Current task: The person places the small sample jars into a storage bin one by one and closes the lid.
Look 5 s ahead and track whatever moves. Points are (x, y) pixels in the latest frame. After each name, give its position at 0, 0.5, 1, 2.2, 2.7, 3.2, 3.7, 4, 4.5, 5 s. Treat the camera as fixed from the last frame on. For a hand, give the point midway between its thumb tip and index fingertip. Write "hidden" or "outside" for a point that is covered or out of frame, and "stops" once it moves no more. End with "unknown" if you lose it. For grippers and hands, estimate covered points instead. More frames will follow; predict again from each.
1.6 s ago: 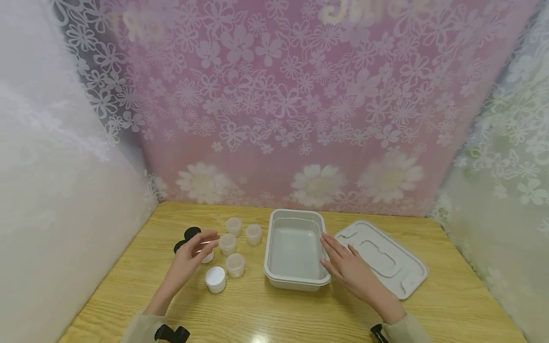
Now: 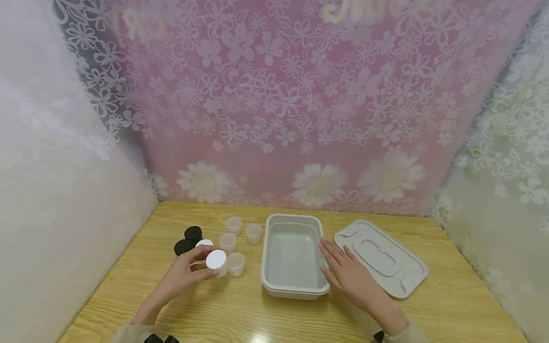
white sample jar: (217, 262) (242, 244) (275, 242) (309, 276) (310, 282) stops
left hand: (226, 260) (250, 242) (283, 241) (316, 277) (323, 273) (313, 246) (279, 226) (259, 226) (248, 245) (246, 259)

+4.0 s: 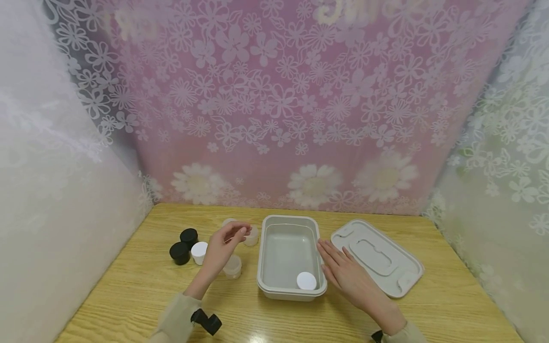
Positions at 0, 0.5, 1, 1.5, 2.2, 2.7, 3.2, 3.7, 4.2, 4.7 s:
translucent sample jar: (232, 267) (232, 267) (231, 266) (233, 260) (247, 241) (272, 237) (293, 245) (300, 253) (298, 257) (304, 264)
left hand: (255, 227) (244, 247) (242, 260) (242, 257) (257, 239) (281, 235) (302, 243) (309, 252) (306, 256) (312, 253)

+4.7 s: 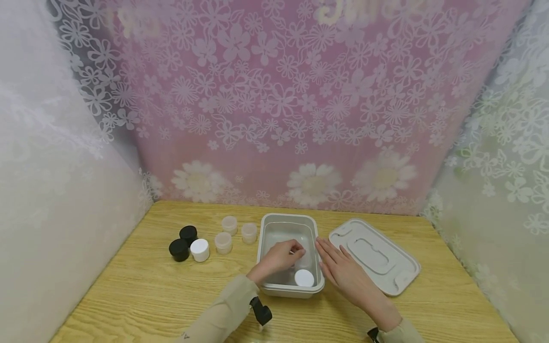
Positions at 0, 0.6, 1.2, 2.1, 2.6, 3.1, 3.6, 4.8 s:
translucent sample jar: (223, 242) (223, 242) (223, 242) (223, 242) (223, 242) (226, 239) (235, 230) (283, 223)
left hand: (310, 251) (301, 230) (267, 217) (229, 228) (232, 239) (235, 236) (245, 228) (293, 221)

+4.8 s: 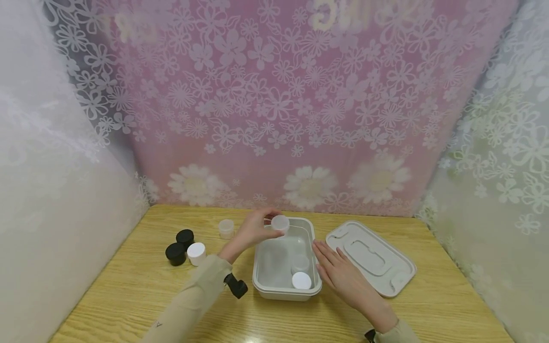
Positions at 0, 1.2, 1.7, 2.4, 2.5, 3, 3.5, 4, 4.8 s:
translucent sample jar: (280, 225) (298, 242) stops
left hand: (290, 224) (306, 241) (308, 244) (306, 225) (305, 222) (289, 209) (260, 208) (225, 216) (206, 248)

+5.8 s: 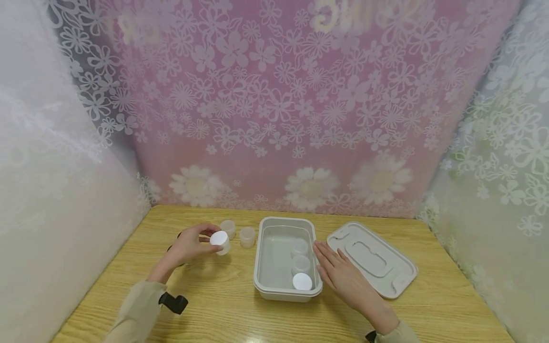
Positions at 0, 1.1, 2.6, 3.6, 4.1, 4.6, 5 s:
white sample jar: (220, 241) (267, 222) (284, 243) hidden (299, 236) stops
left hand: (228, 239) (276, 221) (290, 240) unknown

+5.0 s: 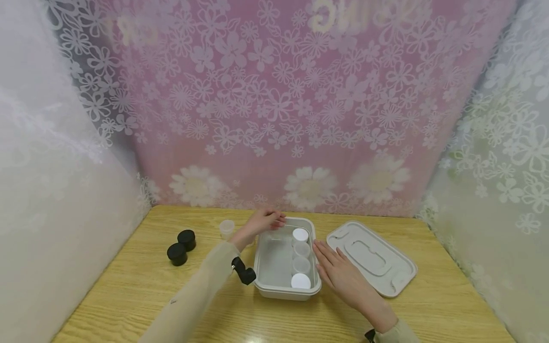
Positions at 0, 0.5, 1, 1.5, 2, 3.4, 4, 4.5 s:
black sample jar: (177, 253) (177, 253) (177, 253) (177, 253) (177, 253) (189, 244) (220, 230) (244, 228)
left hand: (289, 215) (266, 202) (229, 203) (196, 214) (184, 236) (198, 241) (228, 229) (253, 228)

